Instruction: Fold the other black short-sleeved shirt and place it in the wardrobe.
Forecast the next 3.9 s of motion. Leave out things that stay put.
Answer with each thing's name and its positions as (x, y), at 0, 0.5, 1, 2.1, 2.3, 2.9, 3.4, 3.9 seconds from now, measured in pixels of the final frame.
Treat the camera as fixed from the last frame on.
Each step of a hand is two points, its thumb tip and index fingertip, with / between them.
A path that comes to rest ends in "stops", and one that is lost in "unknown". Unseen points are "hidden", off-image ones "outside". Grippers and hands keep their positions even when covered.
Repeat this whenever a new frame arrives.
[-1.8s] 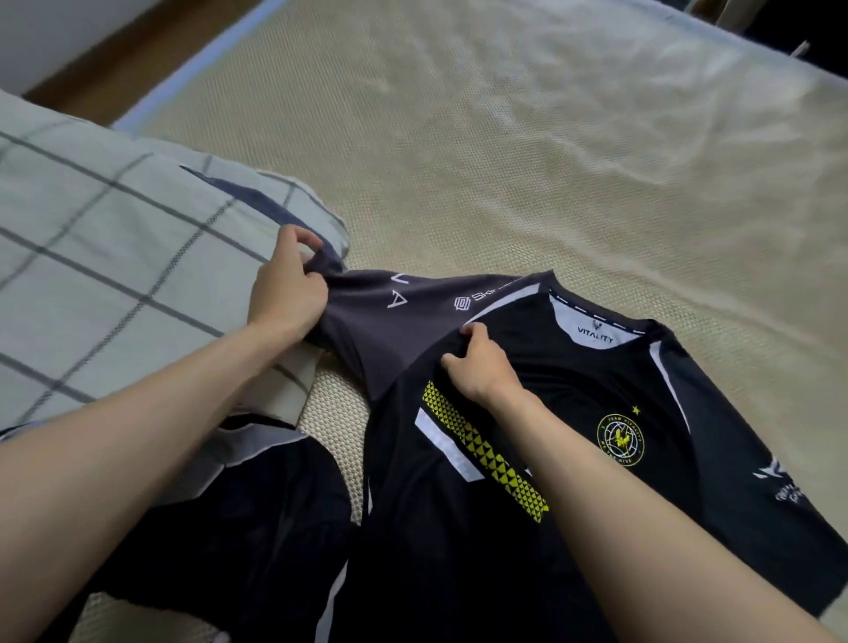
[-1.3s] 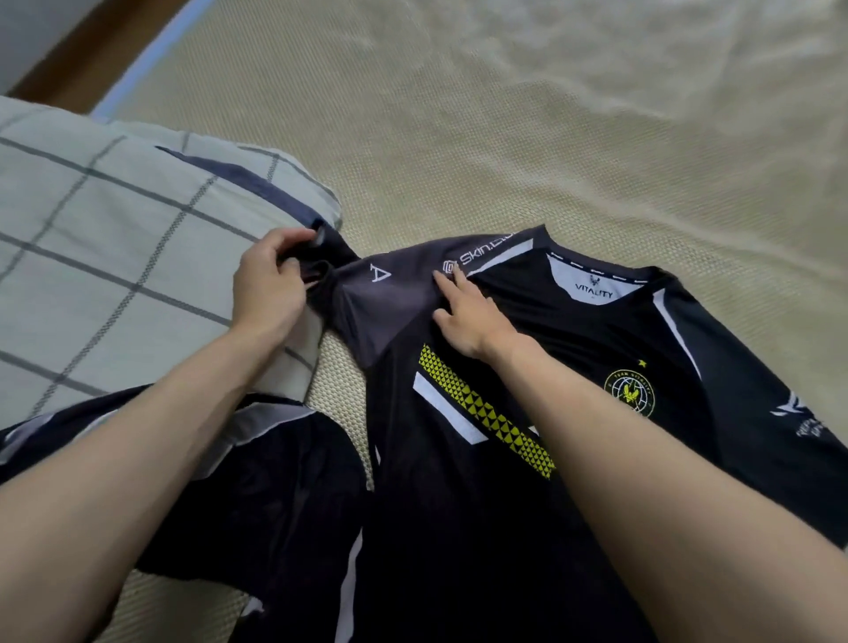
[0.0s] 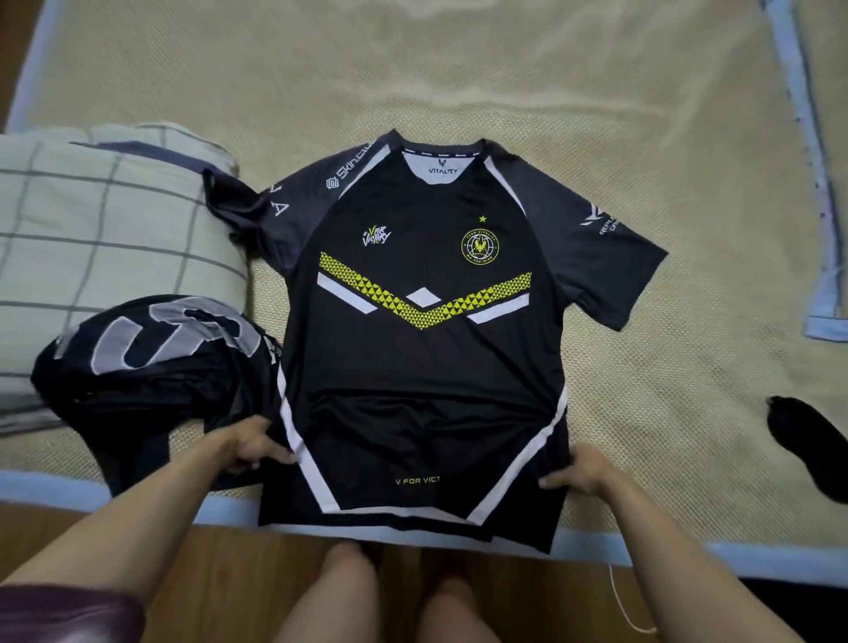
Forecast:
black jersey with yellow chevron: (424, 345) (425, 348) (425, 348) (418, 334) (419, 303) (514, 298) (506, 307) (502, 305)
left hand: (289, 463)/(277, 452) (278, 506)/(269, 498) (264, 524)/(253, 508) (289, 195)/(283, 198) (385, 169)/(385, 177) (515, 185)/(516, 166) (490, 153)/(483, 155) (475, 122)/(473, 123)
right hand: (545, 492)/(549, 476) (549, 504)/(558, 491) (581, 533)/(581, 524) (362, 244)/(368, 242) (411, 185)/(400, 198) (622, 295)/(623, 281) (649, 260)/(649, 253) (658, 241)/(654, 238)

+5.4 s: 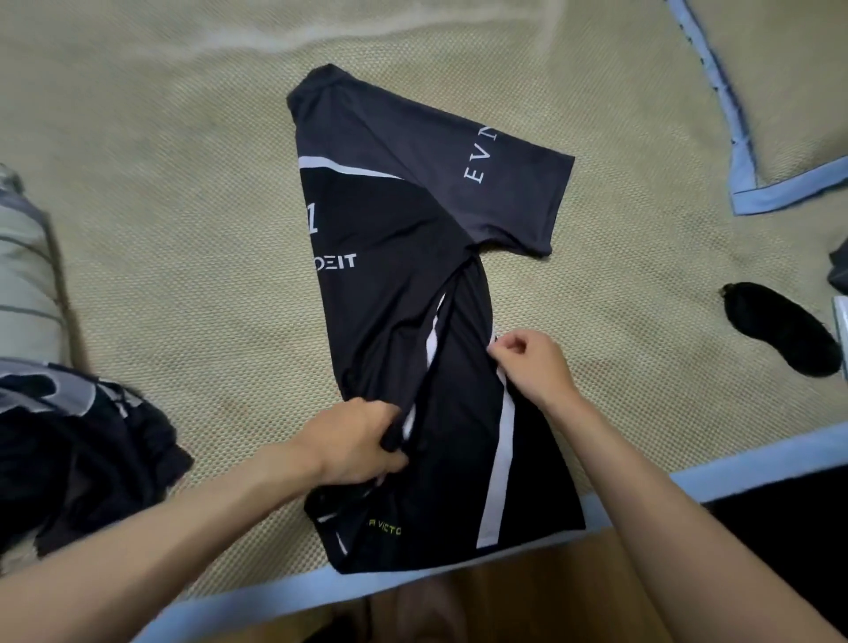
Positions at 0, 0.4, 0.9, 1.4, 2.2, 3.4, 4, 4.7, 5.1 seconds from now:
black jersey with yellow chevron: (417, 331) (421, 335) (424, 328) (421, 359) (436, 330) (400, 271) (395, 167) (428, 316) (434, 329)
left hand: (406, 460)/(391, 438) (526, 512)/(543, 472) (444, 521)/(419, 497) (374, 543)/(355, 560) (410, 358)/(396, 358) (324, 130)/(295, 133) outside (383, 429)/(375, 429) (369, 247)/(361, 227)
right hand: (491, 347)/(493, 356) (508, 404)/(503, 403) (522, 439)/(532, 432) (527, 470)/(558, 481) (518, 264)/(516, 279) (450, 167)/(468, 175) (455, 33)/(459, 5) (511, 320)/(493, 318) (458, 245)/(467, 219)

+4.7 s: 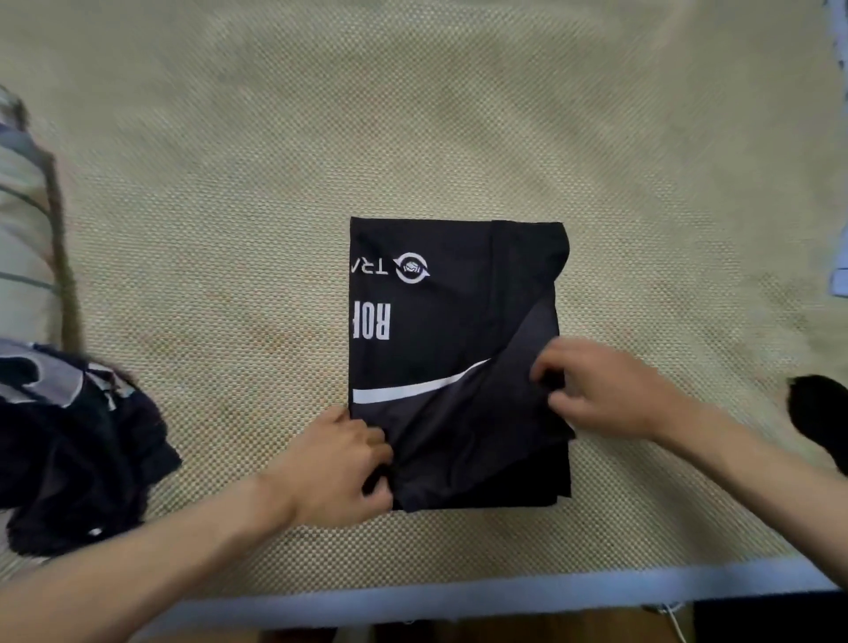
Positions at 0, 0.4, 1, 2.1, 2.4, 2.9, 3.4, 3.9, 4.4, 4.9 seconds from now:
black jersey with yellow chevron: (458, 361) (460, 367) (466, 435) (475, 449) hidden hidden hidden hidden hidden hidden
left hand: (388, 483)/(378, 474) (406, 261)/(402, 235) (381, 493)/(406, 491) (420, 395)/(396, 376) unknown
right hand: (553, 391)/(532, 377) (508, 278)/(524, 250) (591, 476)/(577, 473) (547, 455)/(568, 426) unknown

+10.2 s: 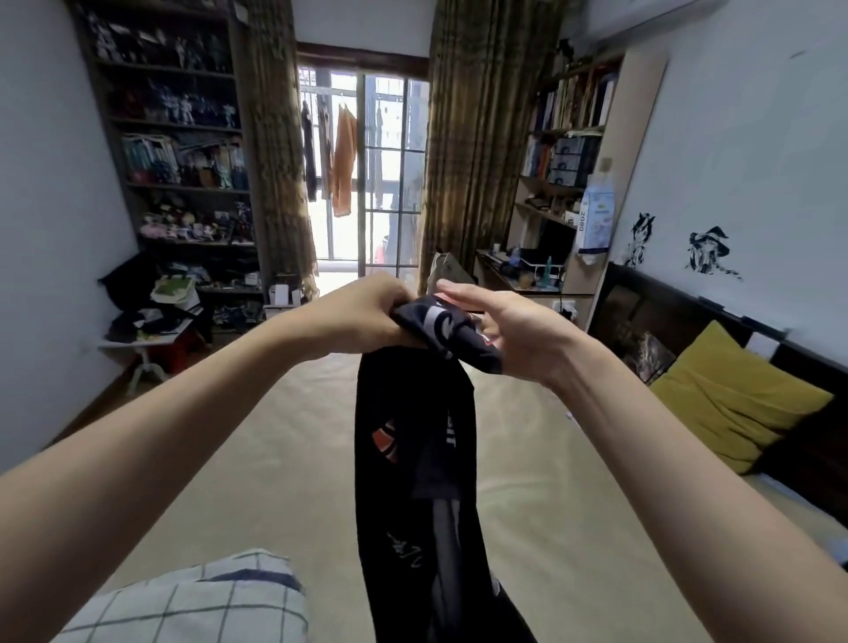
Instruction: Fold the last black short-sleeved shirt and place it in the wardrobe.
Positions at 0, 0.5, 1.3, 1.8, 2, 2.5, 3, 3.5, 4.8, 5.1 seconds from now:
black jersey with Norwegian flag: (421, 471) (385, 446) (456, 448) (429, 435) (446, 440) (480, 430) (554, 590) outside outside outside
left hand: (431, 343)/(416, 345) (438, 260)/(429, 270) (435, 292)/(451, 290) (398, 249)/(415, 254) (392, 251)/(404, 270) (381, 287)/(407, 295) (439, 369)/(467, 406) (427, 538)/(449, 552) (366, 548)/(354, 575) (373, 557)/(359, 576)
right hand: (438, 288)/(423, 310) (410, 420)/(419, 391) (449, 301)/(452, 308) (553, 363)/(530, 360) (572, 306)/(546, 312) (558, 304)/(550, 305) (751, 444)/(701, 431) (630, 565)/(621, 571) (432, 542)/(444, 555) (519, 626)/(522, 634)

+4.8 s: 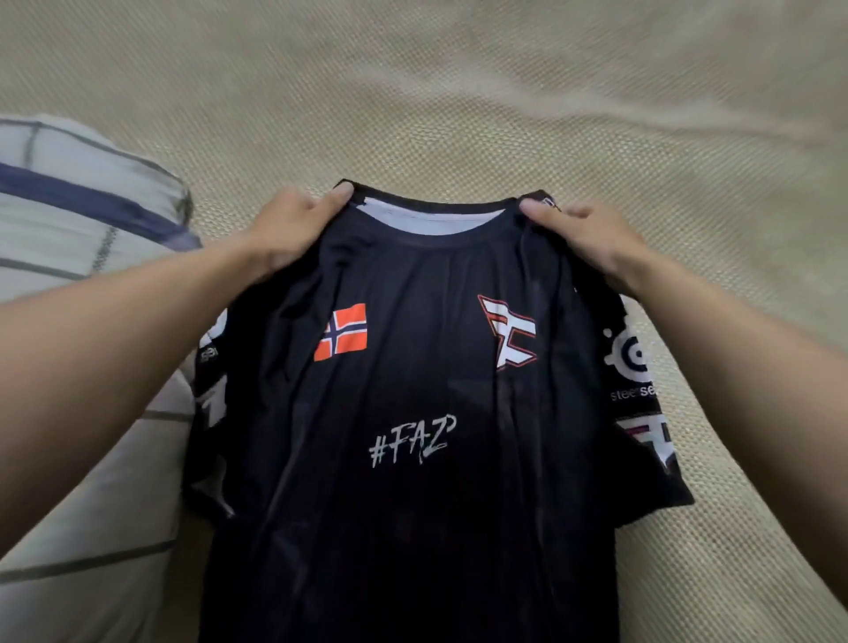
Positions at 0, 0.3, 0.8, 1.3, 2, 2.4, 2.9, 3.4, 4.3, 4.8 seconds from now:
black jersey with Norwegian flag: (424, 437) (424, 439) (439, 448) (442, 450) (438, 461) (432, 454) (435, 448) (446, 462) (436, 506) (428, 514)
left hand: (353, 186)/(317, 237) (367, 210)/(328, 243) (546, 259)/(526, 224) (544, 192)/(533, 181) (534, 236)/(522, 200) (541, 203)/(535, 194) (530, 190)/(540, 176) (497, 227)/(509, 201) (244, 265)/(224, 276) (202, 303)/(216, 299)
right hand: (518, 213)/(539, 248) (671, 430)/(669, 442) (725, 444)/(729, 430) (724, 438)/(755, 414) (721, 436)/(781, 439) (783, 381)/(799, 403) (802, 365)/(799, 383) (786, 410)/(841, 404) (180, 389)/(188, 411) (135, 447)/(224, 398)

